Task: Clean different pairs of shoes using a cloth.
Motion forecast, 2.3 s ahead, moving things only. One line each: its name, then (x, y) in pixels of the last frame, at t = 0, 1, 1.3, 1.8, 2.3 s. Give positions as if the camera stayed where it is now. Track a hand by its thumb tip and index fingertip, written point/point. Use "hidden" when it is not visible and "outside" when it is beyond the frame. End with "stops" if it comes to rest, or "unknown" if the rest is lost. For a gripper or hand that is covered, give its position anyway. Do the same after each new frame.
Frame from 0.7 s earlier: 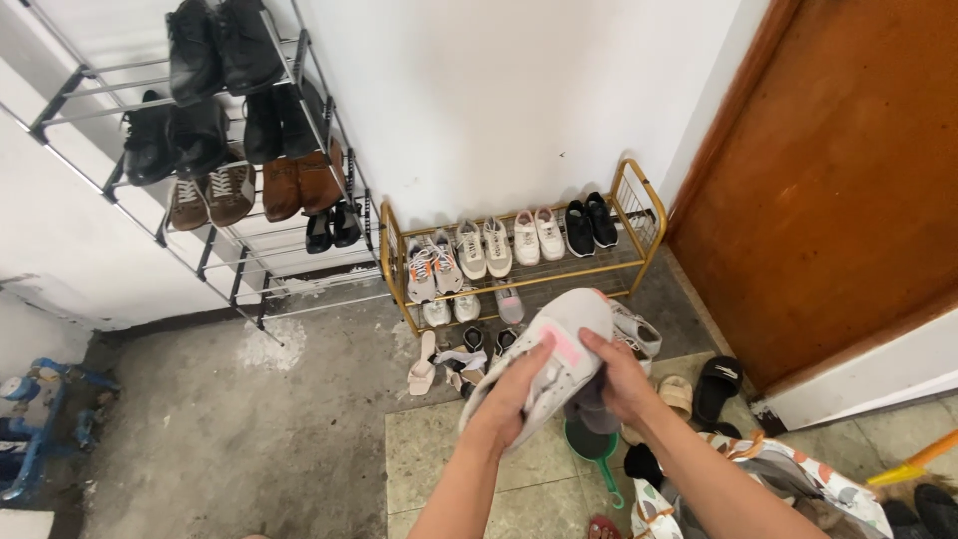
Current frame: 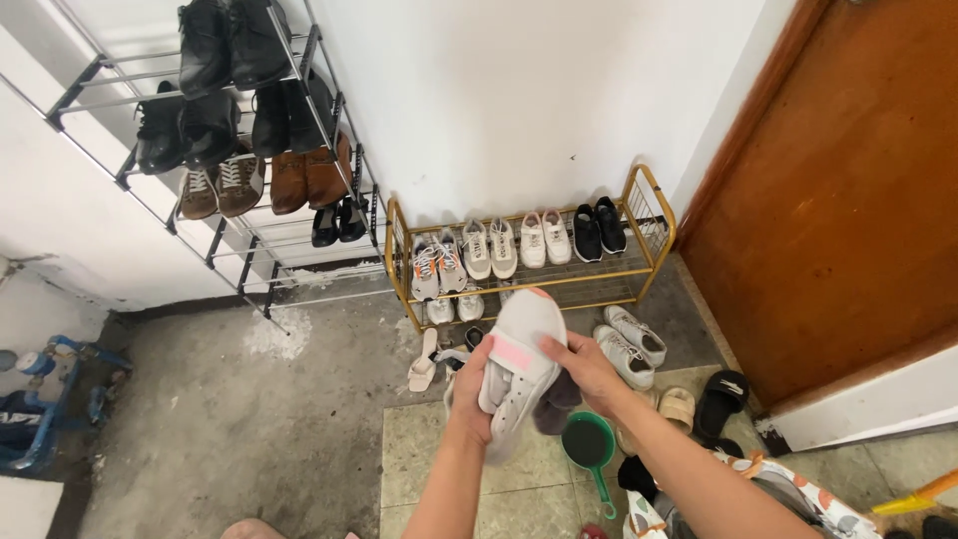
light grey sneaker with pink strap: (518, 368) (529, 379) (506, 371) (541, 348) (528, 337)
dark grey cloth: (557, 401) (572, 360) (546, 307) (585, 297) (564, 311)
left hand: (488, 337)/(518, 336) (525, 340)/(547, 339) (492, 322)/(514, 313) (498, 311)/(531, 297) (481, 298)/(514, 284)
right hand: (546, 341)/(534, 340) (549, 281)/(553, 269) (513, 324)/(508, 310) (589, 257)/(594, 244) (551, 313)/(554, 291)

